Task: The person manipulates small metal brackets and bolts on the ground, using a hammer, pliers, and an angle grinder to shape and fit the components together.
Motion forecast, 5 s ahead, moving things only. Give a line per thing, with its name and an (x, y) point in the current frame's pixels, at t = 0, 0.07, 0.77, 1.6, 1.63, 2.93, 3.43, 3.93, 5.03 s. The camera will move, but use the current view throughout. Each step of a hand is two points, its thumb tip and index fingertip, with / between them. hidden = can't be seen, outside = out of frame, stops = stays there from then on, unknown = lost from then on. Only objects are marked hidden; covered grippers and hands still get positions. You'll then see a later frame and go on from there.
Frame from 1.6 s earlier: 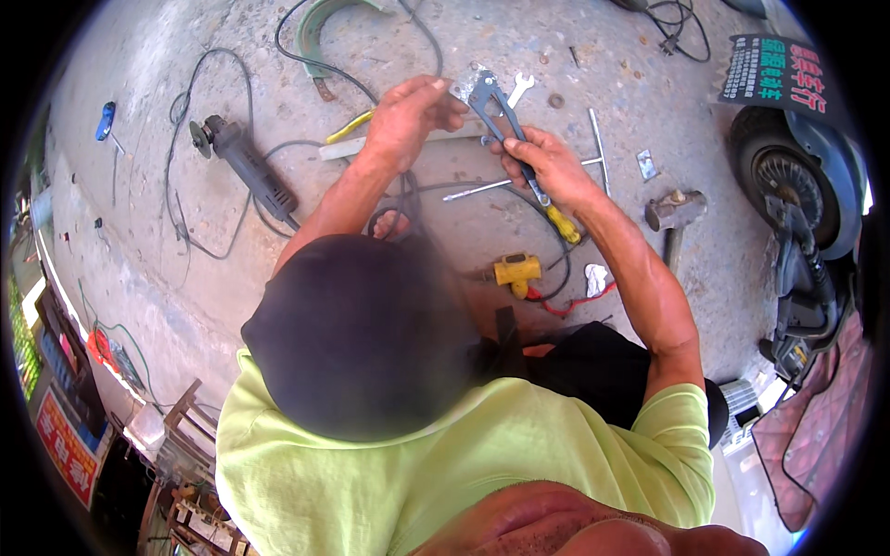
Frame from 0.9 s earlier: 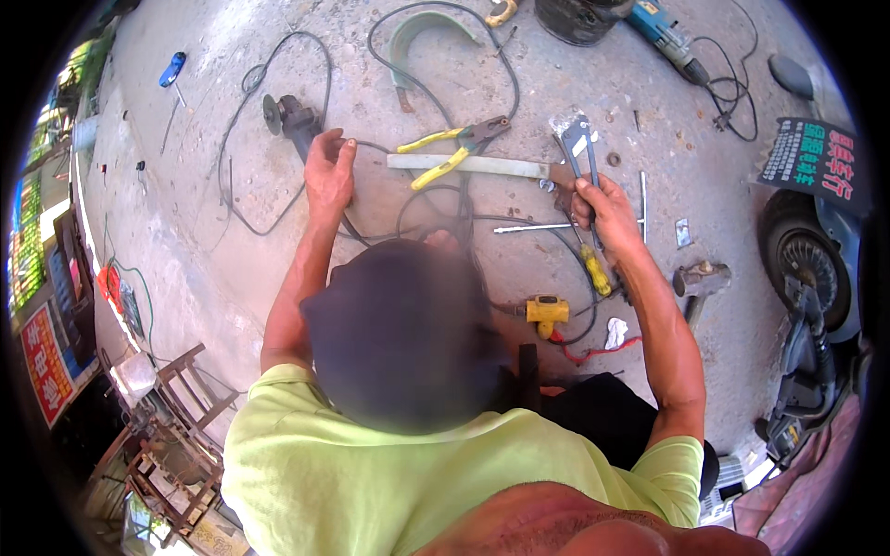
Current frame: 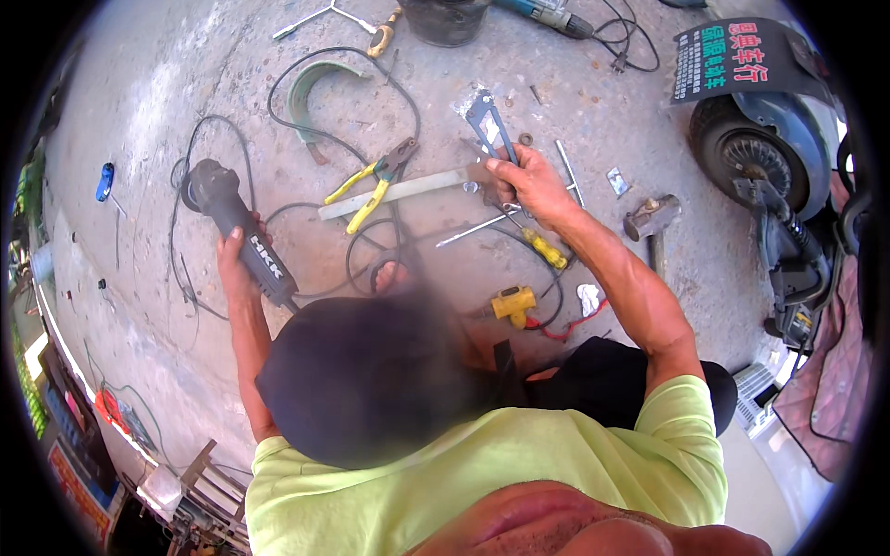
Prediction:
dark metal bracket with silver plate: (495, 139) (493, 137) (595, 138) (492, 185) (495, 182) (474, 186) (501, 171) (482, 167) (577, 138)
dark grey HKK angle grinder: (239, 228) (238, 220) (413, 127) (372, 140) (376, 139) (383, 140) (390, 143) (386, 138) (302, 188)
left hand: (237, 226)/(244, 208) (227, 231)/(244, 192) (385, 165)/(402, 113) (286, 104)/(361, 74) (289, 102)/(364, 73) (315, 113)/(384, 89) (333, 103)/(382, 98) (330, 102)/(386, 91) (259, 181)/(295, 159)
right hand: (490, 163)/(492, 171) (488, 161)/(491, 169) (542, 164)/(539, 166) (445, 208)/(451, 201) (446, 208)/(451, 201) (424, 234)/(434, 216) (438, 220)/(477, 201) (440, 221)/(464, 199) (574, 161)/(586, 152)

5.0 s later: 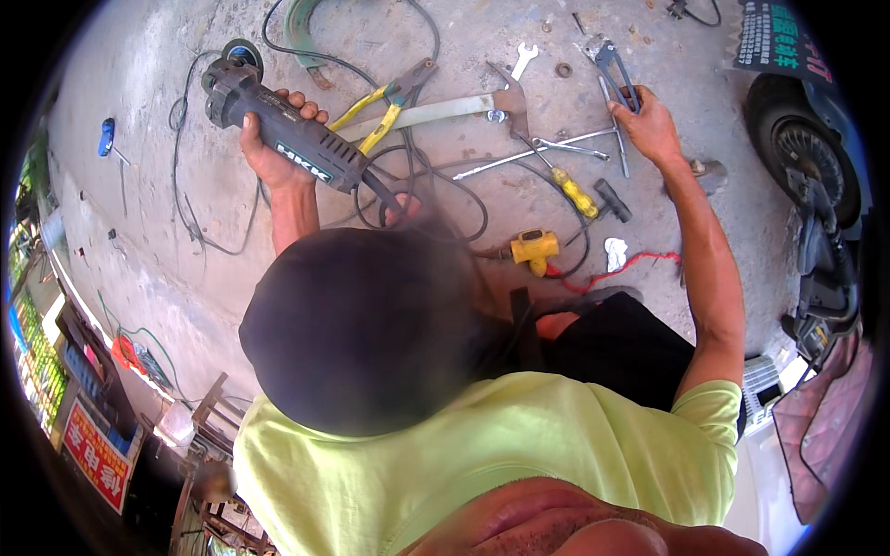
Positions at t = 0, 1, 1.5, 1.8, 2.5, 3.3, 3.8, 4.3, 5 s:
dark metal bracket with silver plate: (617, 76) (617, 110) (617, 110) (617, 110) (617, 110) (617, 110) (617, 110) (615, 77) (549, 68)
dark grey HKK angle grinder: (282, 125) (278, 147) (291, 140) (295, 134) (289, 132) (305, 122) (308, 118) (319, 118) (303, 74)
yellow extension cord socket: (534, 249) (534, 249) (526, 251) (519, 270) (534, 224) (550, 225) (547, 226) (510, 234) (510, 234)
left hand: (241, 121)/(282, 92) (234, 147)/(274, 115) (248, 136)/(289, 105) (246, 130)/(292, 99) (241, 130)/(284, 97) (251, 113)/(300, 81) (262, 115)/(308, 80) (283, 112)/(327, 82) (240, 70)/(297, 32)
right hand: (611, 102)/(626, 94) (541, 228)/(534, 207) (542, 267)/(541, 230) (514, 268)/(499, 240) (525, 224)/(519, 203) (555, 260)/(564, 237) (564, 252)/(559, 234) (623, 105)/(636, 90) (531, 91)/(529, 82)

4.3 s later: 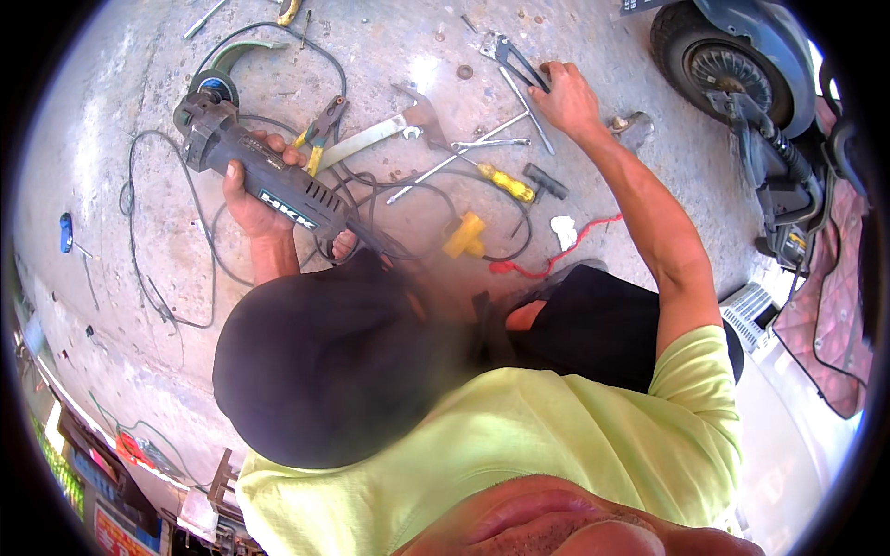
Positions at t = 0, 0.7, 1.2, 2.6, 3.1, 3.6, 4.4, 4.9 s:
dark metal bracket with silver plate: (519, 63) (449, 68) (315, 101) (413, 105) (428, 73) (421, 68) (415, 73) (404, 83)
dark grey HKK angle grinder: (260, 168) (239, 129) (256, 108) (243, 135) (335, 136) (343, 133) stops
left hand: (227, 168)/(261, 133) (183, 135)/(227, 91) (182, 114)/(233, 62) (229, 126)/(266, 101) (348, 145)/(355, 139) (358, 143)/(358, 131) stops
right hand: (537, 88)/(546, 71) (444, 97)/(442, 90) (330, 169)/(319, 162) (425, 110)/(410, 129) (432, 84)/(431, 104) (425, 87)/(431, 108) (420, 91)/(422, 111) (413, 99)/(413, 117)

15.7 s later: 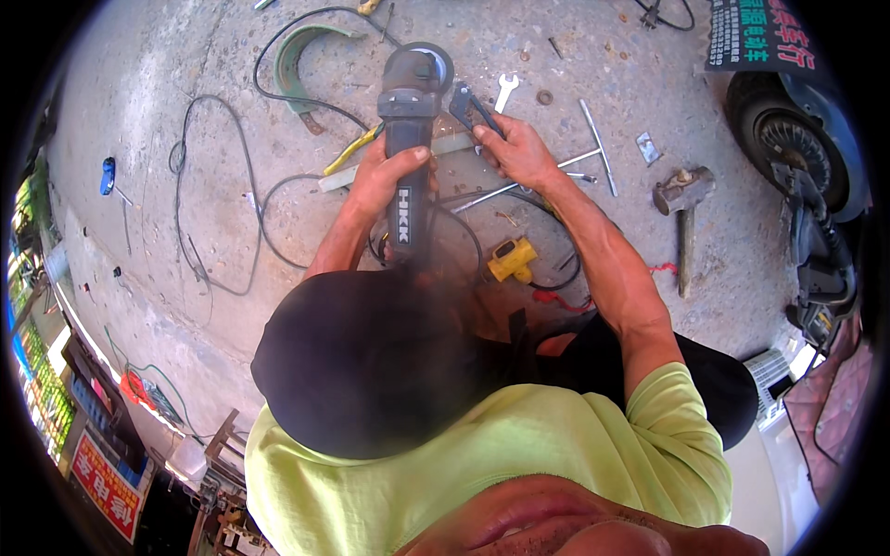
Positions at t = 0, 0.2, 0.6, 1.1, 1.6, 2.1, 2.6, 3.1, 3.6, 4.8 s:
dark grey HKK angle grinder: (407, 142) (408, 139) (402, 140) (405, 141) (408, 142) (408, 141) (410, 146) (401, 134) (410, 144) (362, 138)
left hand: (422, 149)/(425, 144) (423, 146)/(424, 139) (415, 147)/(419, 140) (420, 147)/(424, 142) (421, 149)/(425, 145) (420, 145)/(424, 143) (423, 152)/(427, 149) (416, 142)/(418, 136) (422, 151)/(427, 147) (357, 130)/(379, 123)

